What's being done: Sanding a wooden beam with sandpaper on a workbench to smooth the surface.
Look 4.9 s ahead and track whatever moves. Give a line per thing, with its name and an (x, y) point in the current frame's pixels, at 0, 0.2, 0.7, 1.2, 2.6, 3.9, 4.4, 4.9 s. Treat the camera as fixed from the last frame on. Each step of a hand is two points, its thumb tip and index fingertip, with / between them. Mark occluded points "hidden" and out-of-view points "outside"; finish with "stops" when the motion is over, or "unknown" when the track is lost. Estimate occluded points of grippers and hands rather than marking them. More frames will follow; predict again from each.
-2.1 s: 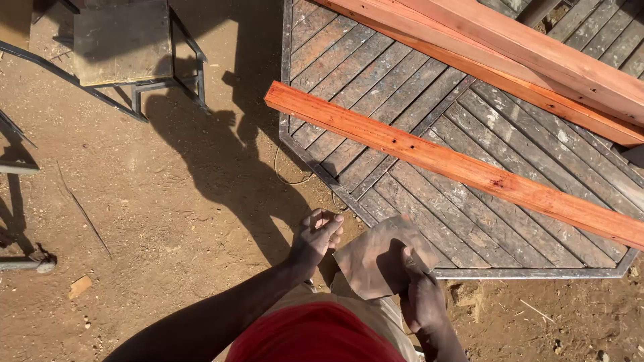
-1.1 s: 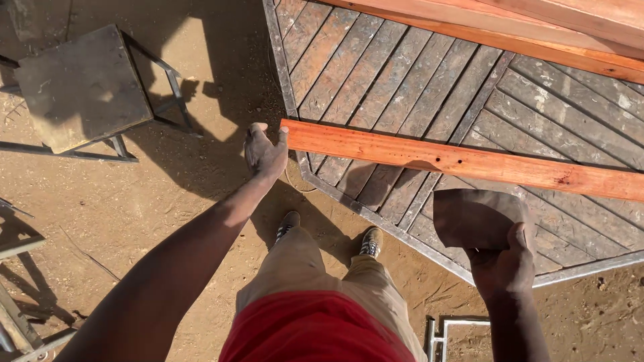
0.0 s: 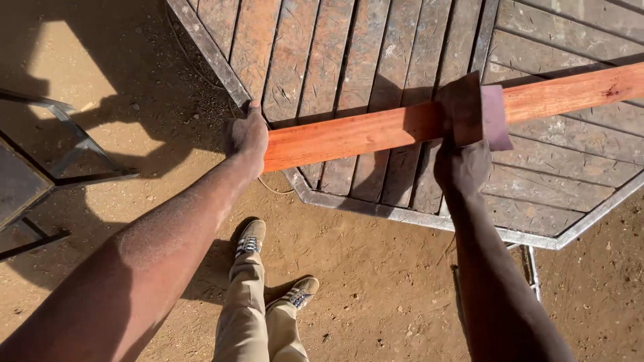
long orange wooden beam: (596, 88) (599, 88) (574, 68) (550, 54) (582, 64) (627, 71) (608, 73) (610, 82)
pink-backed sandpaper sheet: (477, 115) (330, 145) (355, 136) (362, 132) (511, 129) outside (585, 110) (548, 91)
left hand: (259, 98)/(262, 126) (256, 101)/(263, 130) (279, 111)/(285, 141) (277, 109)/(280, 140) (276, 113)/(280, 149) (359, 93)/(337, 56) (351, 91)/(334, 59) (354, 96)/(333, 64)
right hand: (447, 149)/(450, 137) (320, 179)/(321, 148) (343, 164)/(349, 150) (302, 150)/(319, 140) (483, 162)/(507, 146) outside (550, 140)/(548, 143) (533, 121)/(526, 91)

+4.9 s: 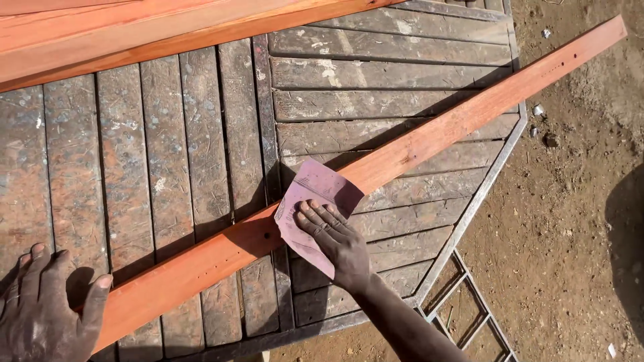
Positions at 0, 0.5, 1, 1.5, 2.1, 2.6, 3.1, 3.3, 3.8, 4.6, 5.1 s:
long orange wooden beam: (394, 161) (390, 160) (401, 165) (302, 228) (345, 203) (365, 185) (366, 187) (372, 188) (377, 184) (372, 188) (376, 190)
pink-backed sandpaper sheet: (318, 211) (424, 147) (403, 169) (115, 344) (105, 304) (135, 283) (149, 268) outside (81, 282) outside (133, 261)
left hand: (105, 282)/(66, 254) (99, 288)/(48, 257) (81, 298)/(37, 272) outside/(22, 283) (180, 293)/(122, 269) (162, 276)/(151, 263) (176, 272)/(176, 244) (38, 332)/(49, 292) (119, 265)/(109, 255) outside (174, 264)/(173, 241)
right hand: (309, 252)/(298, 216) (409, 166)/(412, 140) (396, 198)/(401, 191) outside/(90, 347) (254, 197)/(246, 180) (281, 166)/(284, 162) (282, 166)/(286, 163) (282, 163)/(290, 161) (291, 166)/(304, 173) (288, 170)/(299, 175) (286, 174)/(298, 182)

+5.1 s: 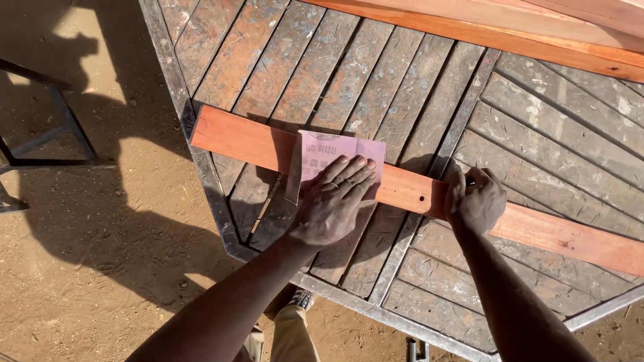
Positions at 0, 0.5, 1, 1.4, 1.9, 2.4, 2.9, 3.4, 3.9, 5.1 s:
long orange wooden beam: (553, 233) (578, 233) (556, 239) (476, 220) (355, 204) (342, 199) (332, 191) (353, 200) (350, 203) (357, 199)
pink-backed sandpaper sheet: (336, 169) (389, 182) (429, 198) (278, 173) (406, 221) (448, 258) (332, 217) (406, 229) (398, 224) (443, 221)
left hand: (362, 190)/(375, 172) (424, 193)/(421, 170) (456, 228)/(476, 203) (320, 182)/(326, 165) (432, 240)/(441, 212) (460, 283)/(474, 261) (398, 230)/(390, 206) (450, 243)/(449, 219) (447, 239)/(443, 217) (467, 248)/(475, 235)
right hand: (460, 174)/(466, 187) (476, 175)/(472, 190) (572, 266)/(593, 225) (465, 249)/(477, 198) (478, 236)/(483, 186) (503, 215)/(493, 195) (516, 206)/(500, 190) (544, 207)/(519, 190) (552, 211)/(522, 192) (556, 211)/(529, 192)

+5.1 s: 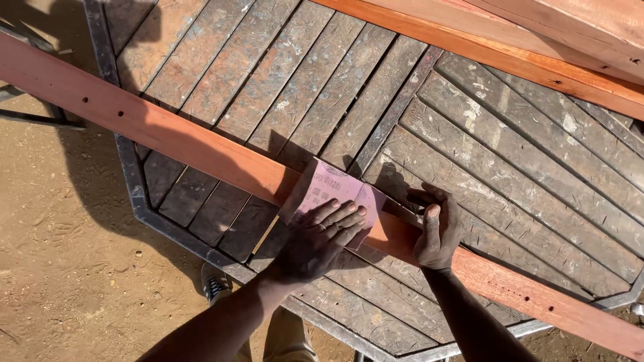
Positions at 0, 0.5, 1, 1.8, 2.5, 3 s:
long orange wooden beam: (247, 169) (239, 171) (241, 166) (260, 183) (226, 166) (241, 172)
pink-backed sandpaper sheet: (334, 203) (369, 244) (296, 200) (539, 316) (528, 297) (575, 321)
left hand: (354, 234)/(363, 221) (374, 263)/(393, 247) (336, 225)/(337, 201) (341, 195)/(334, 172) (290, 226)/(292, 176) (283, 229)/(298, 166)
right hand: (435, 204)/(425, 185) (431, 204)/(419, 185) (425, 202)/(416, 185) (528, 345)/(538, 320) (481, 302)/(503, 271) (513, 311)/(510, 299)

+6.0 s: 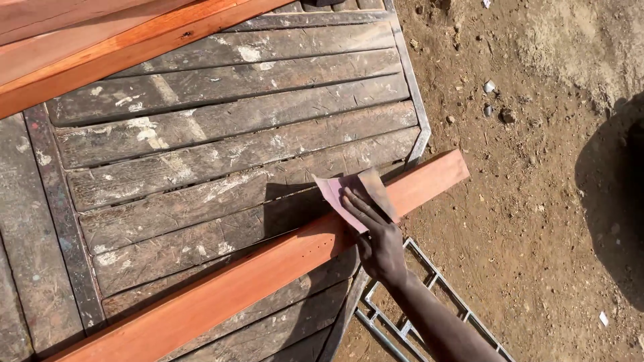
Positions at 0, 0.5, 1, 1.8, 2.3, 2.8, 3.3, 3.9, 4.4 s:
long orange wooden beam: hidden hidden (117, 345) (95, 353) (83, 350) hidden hidden (84, 334) outside
pink-backed sandpaper sheet: (355, 201) (396, 193) (458, 191) (174, 333) (201, 291) (288, 305) (369, 276) (367, 284) outside
right hand: (351, 234)/(337, 200) (378, 221)/(374, 190) (434, 210)/(429, 203) (204, 348)/(178, 331) (235, 319)/(208, 292) (318, 339)/(290, 289) (405, 283)/(392, 278) (386, 292)/(369, 287) outside

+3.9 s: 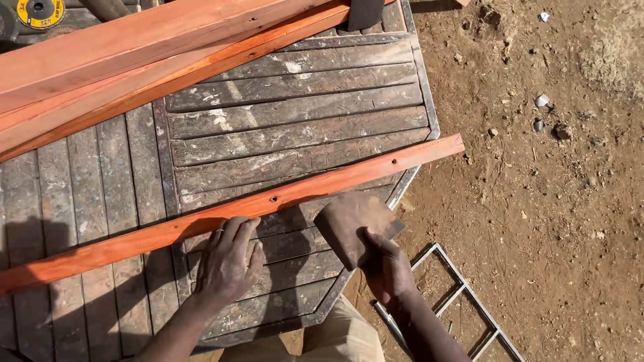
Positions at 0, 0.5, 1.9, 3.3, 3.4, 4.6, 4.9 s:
long orange wooden beam: (179, 229) (163, 240) (163, 240) (179, 233) stops
pink-backed sandpaper sheet: (356, 227) (315, 277) outside (445, 141) (447, 131) (400, 150) (343, 183)
left hand: (253, 241)/(254, 218) (272, 299)/(265, 281) (304, 323)/(298, 330) (273, 216)/(265, 188) (271, 217)/(264, 189) (267, 217)/(257, 193) (268, 216)/(258, 192)
right hand: (368, 233)/(358, 231) (329, 293)/(332, 305) outside (437, 152)/(448, 135) (431, 154)/(439, 140) (382, 182)/(379, 155) (344, 203)/(340, 179)

